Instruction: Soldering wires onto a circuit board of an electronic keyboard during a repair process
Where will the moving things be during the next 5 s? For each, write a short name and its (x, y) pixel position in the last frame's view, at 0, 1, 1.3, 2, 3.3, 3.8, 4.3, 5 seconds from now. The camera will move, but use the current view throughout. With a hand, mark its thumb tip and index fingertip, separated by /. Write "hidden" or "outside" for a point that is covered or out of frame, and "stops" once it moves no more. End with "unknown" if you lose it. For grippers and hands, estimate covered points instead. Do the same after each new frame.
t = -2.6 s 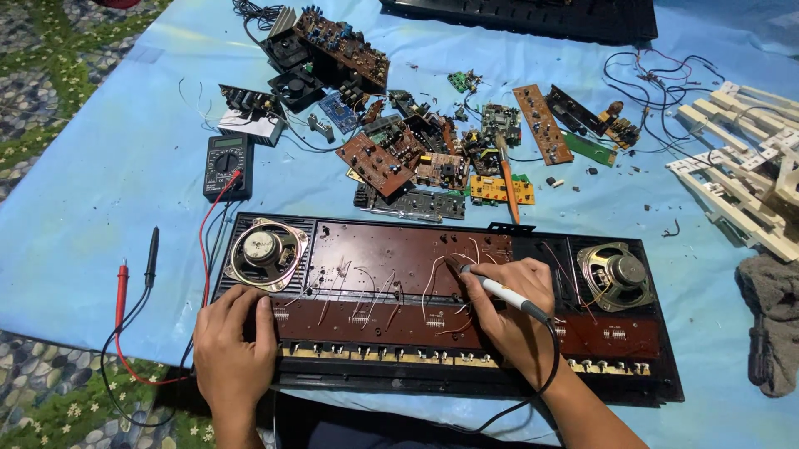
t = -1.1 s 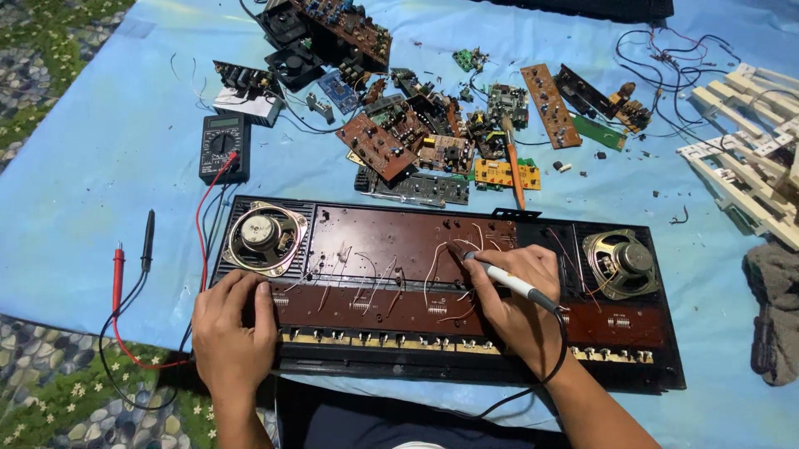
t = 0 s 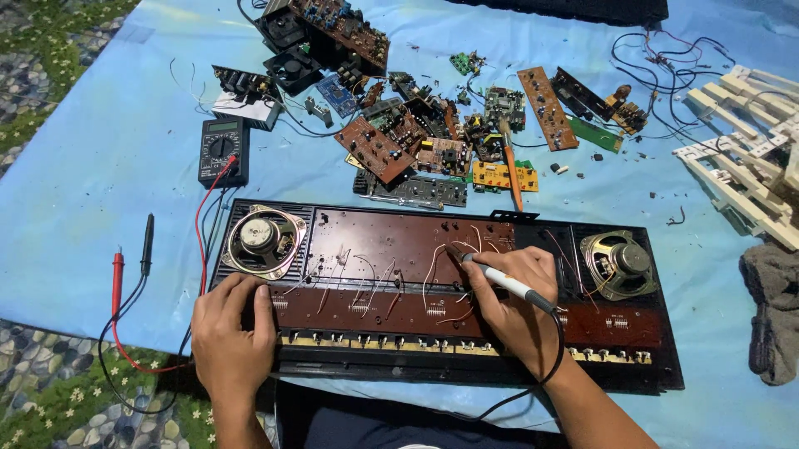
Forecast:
white and grey soldering iron: (503, 279) (502, 280) (503, 280) (502, 280) (504, 282) (502, 281) (521, 318) (507, 354)
right hand: (466, 268)/(472, 265) (466, 267)/(473, 264) (466, 266)/(473, 263) (467, 268)/(473, 266) (466, 270)/(474, 265) (467, 268)/(474, 265) (479, 289)/(482, 292) (470, 327)/(474, 335)

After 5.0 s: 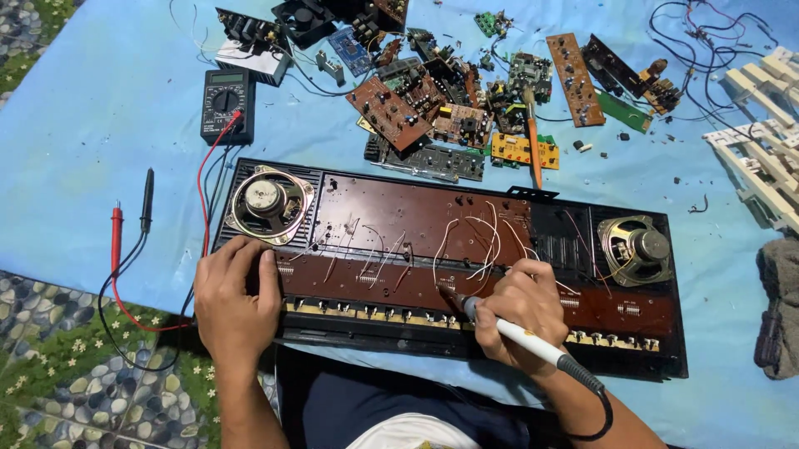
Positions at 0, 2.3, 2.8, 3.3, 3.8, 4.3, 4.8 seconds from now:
white and grey soldering iron: (514, 332) (500, 335) (539, 328) (507, 343) (500, 321) stops
right hand: (478, 302)/(481, 311) (460, 314)/(464, 324) (504, 304)/(505, 312) (471, 315)/(478, 331) (468, 301)/(472, 320) stops

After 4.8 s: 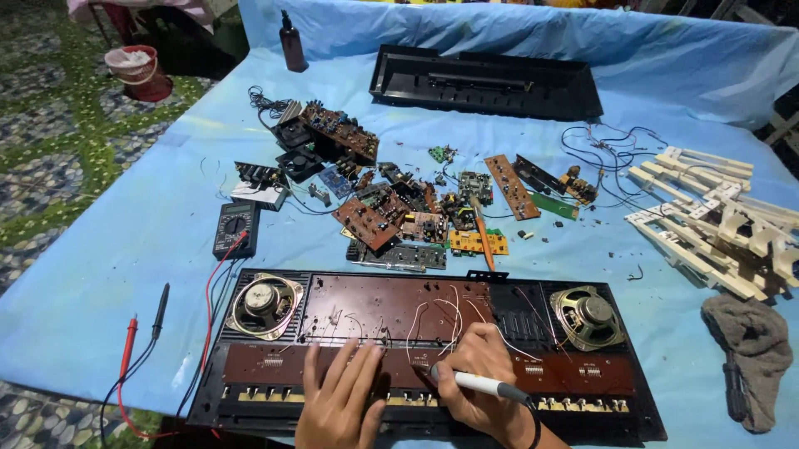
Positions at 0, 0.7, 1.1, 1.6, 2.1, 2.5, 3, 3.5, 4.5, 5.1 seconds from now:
white and grey soldering iron: (471, 380) (476, 382) (474, 384) (474, 382) (473, 383) (474, 384) (552, 359) (696, 326) (514, 305) (514, 305)
left hand: (384, 400)/(377, 353) (185, 356)/(195, 343) (208, 352)/(222, 352) (215, 350)/(223, 350) (216, 352)/(216, 352) (216, 353)/(217, 352) (216, 356)/(219, 353) stops
right hand: (440, 364)/(447, 384) (440, 363)/(447, 379) (439, 361)/(447, 379) (438, 362)/(447, 379) (439, 362)/(447, 381) (439, 363)/(446, 378) (517, 336)/(520, 344) (656, 308)/(652, 295) (480, 301)/(482, 306) (479, 303)/(483, 303)

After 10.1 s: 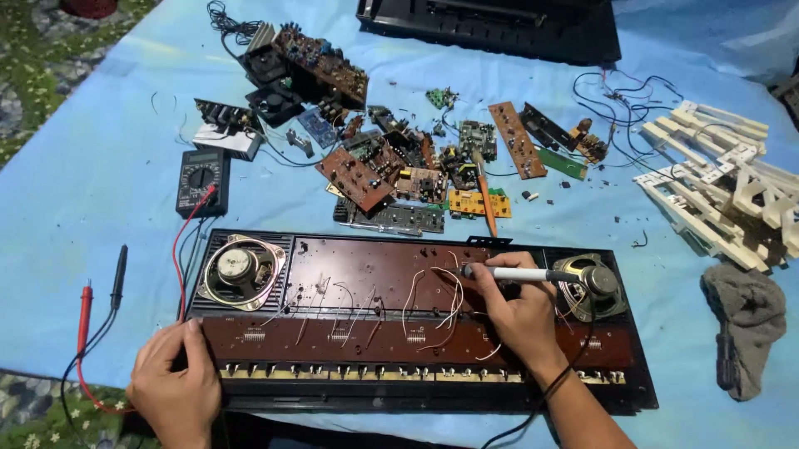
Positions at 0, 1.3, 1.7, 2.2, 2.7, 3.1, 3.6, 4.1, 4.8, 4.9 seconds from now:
white and grey soldering iron: (514, 273) (514, 273) (514, 276) (533, 293) (527, 324) (524, 324) (505, 318) (484, 327) (469, 347) (469, 341)
right hand: (478, 268)/(488, 265) (475, 270)/(487, 267) (476, 272)/(488, 268) (496, 272)/(508, 276) (488, 303)/(499, 306) (487, 303)/(499, 307) (469, 300)/(482, 303) (456, 304)/(466, 312) (445, 315)/(454, 315) (444, 314)/(451, 310)

